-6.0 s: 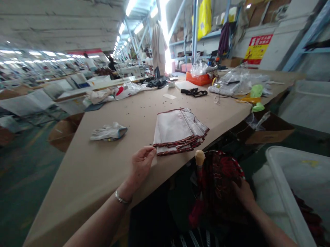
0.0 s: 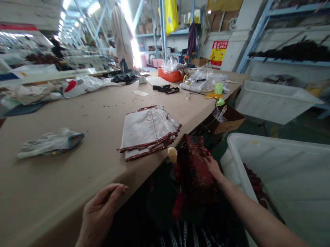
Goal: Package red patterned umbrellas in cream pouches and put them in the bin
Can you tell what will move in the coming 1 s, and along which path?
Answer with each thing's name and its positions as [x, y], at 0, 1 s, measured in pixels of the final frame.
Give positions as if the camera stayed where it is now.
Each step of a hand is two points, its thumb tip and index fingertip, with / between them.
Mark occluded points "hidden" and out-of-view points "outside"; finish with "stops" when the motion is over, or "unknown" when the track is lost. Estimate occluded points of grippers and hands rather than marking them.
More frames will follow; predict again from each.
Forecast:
red patterned fabric sleeve with white lining: [197, 170] [195, 176]
left hand: [122, 188]/[121, 189] [119, 156]/[125, 147]
right hand: [204, 158]/[202, 159] [200, 186]/[199, 182]

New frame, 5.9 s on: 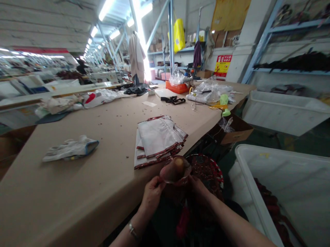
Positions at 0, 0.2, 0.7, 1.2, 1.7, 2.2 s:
red patterned fabric sleeve with white lining: [175, 178] [169, 179] [207, 127] [195, 165] [187, 191] [187, 191]
red patterned fabric sleeve with white lining: [157, 136] [157, 136] [157, 136] [157, 136] [156, 135] [152, 142]
left hand: [167, 182]/[166, 184] [160, 188]/[159, 191] [145, 162]/[146, 161] [148, 160]/[153, 158] [146, 153]/[150, 153] [138, 163]/[143, 163]
right hand: [188, 176]/[186, 177] [188, 178]/[185, 172] [209, 135]/[205, 130] unknown

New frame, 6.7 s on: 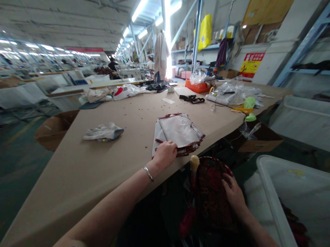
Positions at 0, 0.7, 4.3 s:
red patterned fabric sleeve with white lining: [178, 131] [177, 132] [190, 167]
left hand: [175, 149]/[177, 152] [168, 147]/[171, 147] [193, 179]/[191, 172]
right hand: [223, 180]/[223, 175] [198, 137]/[192, 131] unknown

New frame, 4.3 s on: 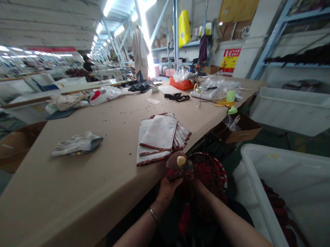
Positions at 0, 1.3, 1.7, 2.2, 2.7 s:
red patterned fabric sleeve with white lining: [179, 168] hidden [202, 188] stops
left hand: [183, 181]/[180, 173] [140, 149]/[141, 143] [141, 149]/[143, 143] [140, 149]/[143, 143] [144, 141]/[148, 138]

